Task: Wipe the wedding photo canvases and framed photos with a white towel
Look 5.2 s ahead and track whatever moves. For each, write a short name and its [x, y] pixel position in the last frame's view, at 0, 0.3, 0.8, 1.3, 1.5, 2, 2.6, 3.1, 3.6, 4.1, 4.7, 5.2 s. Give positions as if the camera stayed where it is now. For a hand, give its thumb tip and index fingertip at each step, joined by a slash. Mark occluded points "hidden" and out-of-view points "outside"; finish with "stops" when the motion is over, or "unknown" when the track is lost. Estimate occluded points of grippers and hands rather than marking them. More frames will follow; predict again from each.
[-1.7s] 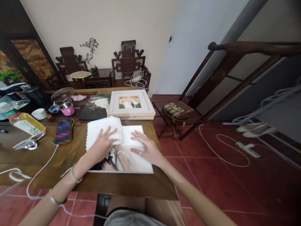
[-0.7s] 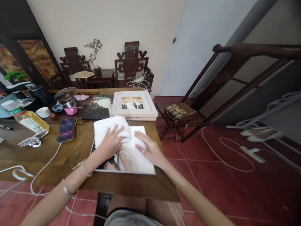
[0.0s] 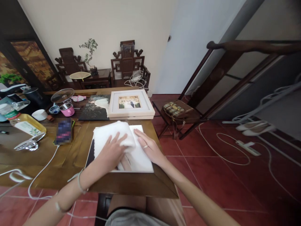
white towel: [113, 140] [127, 149] [108, 148] [101, 136] [99, 132] [90, 138] [90, 151] [89, 140] [93, 163] [96, 131] [98, 154] [103, 139]
left hand: [122, 152]/[128, 149] [136, 168]/[140, 166] [115, 160]/[124, 157] unknown
right hand: [138, 138]/[132, 131] [143, 136]/[138, 126] [134, 144]/[129, 139] [135, 144]/[130, 139] [134, 144]/[130, 139] [136, 147]/[132, 141] [136, 147]/[132, 140] [135, 148]/[132, 137] stops

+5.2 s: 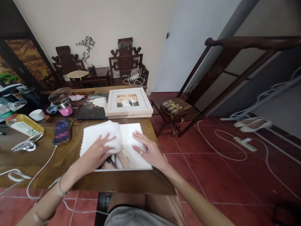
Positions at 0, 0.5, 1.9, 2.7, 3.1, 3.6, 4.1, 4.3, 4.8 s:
white towel: [101, 138] [108, 150] [112, 138] [121, 145] [125, 174] [125, 130] [105, 130] [90, 135] [90, 141]
left hand: [113, 153]/[118, 152] [118, 167]/[125, 167] [124, 153]/[125, 153] [137, 155]/[138, 151] [141, 191]/[139, 189] [126, 139]/[136, 138] [101, 141]/[113, 142] [89, 147]/[99, 146] [88, 155]/[97, 158]
right hand: [134, 146]/[130, 136] [134, 146]/[130, 136] [136, 142]/[130, 136] [143, 139]/[136, 130] [137, 142]/[132, 132] [134, 145]/[128, 139] [134, 145]/[129, 135] unknown

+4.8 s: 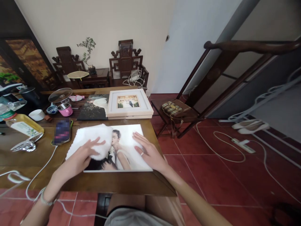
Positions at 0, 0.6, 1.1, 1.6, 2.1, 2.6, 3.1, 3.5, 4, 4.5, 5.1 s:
white towel: [90, 142] [93, 149] [92, 137] [93, 134] [95, 131] [100, 169] [101, 129] [100, 175] [107, 132] [108, 168] [112, 129]
left hand: [88, 156]/[97, 159] [89, 161]/[95, 165] [90, 148]/[96, 151] unknown

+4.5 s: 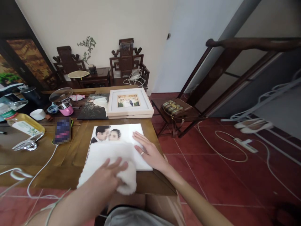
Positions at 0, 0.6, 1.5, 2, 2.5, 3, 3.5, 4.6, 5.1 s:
white towel: [108, 167] [112, 128] [112, 148] [127, 163] [108, 142] [129, 129] [103, 162] [112, 169] [110, 128]
left hand: [115, 184]/[124, 185] [117, 139]/[125, 137] [117, 160]/[128, 161] [139, 186]/[142, 183] [109, 157]/[121, 157] [126, 134]/[136, 139] [103, 181]/[116, 182] [119, 186]/[125, 192] [111, 140]/[122, 140]
right hand: [135, 146]/[130, 136] [135, 146]/[130, 135] [137, 144]/[130, 135] [146, 138]/[139, 129] [137, 145]/[130, 139] stops

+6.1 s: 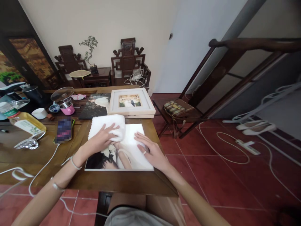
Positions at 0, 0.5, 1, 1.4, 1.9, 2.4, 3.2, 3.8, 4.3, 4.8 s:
white towel: [107, 129] [107, 169] [103, 128] [99, 172] [104, 133] [100, 146] [100, 125] [89, 169] [89, 127] [80, 164]
left hand: [109, 140]/[119, 140] [103, 184]/[118, 193] [102, 138]/[113, 141] [94, 191]/[105, 200] [101, 144]/[109, 149] [99, 161]/[103, 168] [100, 133]/[103, 137] [80, 184]/[88, 193] [89, 137]/[93, 138] [74, 179]/[79, 184]

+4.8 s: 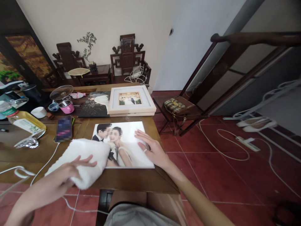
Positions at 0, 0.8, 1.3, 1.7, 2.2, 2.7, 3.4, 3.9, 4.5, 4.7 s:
white towel: [81, 162] [95, 133] [105, 158] [105, 126] [112, 166] [113, 128] [117, 164] [124, 148] [111, 151] hidden
left hand: [75, 177]/[80, 182] [96, 145]/[104, 149] [99, 173]/[111, 182] [108, 137]/[119, 136] [111, 185]/[129, 194] [115, 140]/[126, 141] [120, 184]/[134, 184] [135, 168]/[140, 163] [113, 168]/[127, 170] unknown
right hand: [138, 143]/[132, 136] [139, 143]/[133, 136] [139, 143]/[132, 137] [139, 143]/[133, 137] [139, 143]/[132, 136] [138, 143]/[133, 135] [139, 143]/[132, 135] [145, 138]/[139, 128] [137, 145]/[130, 139] [138, 145]/[130, 140]

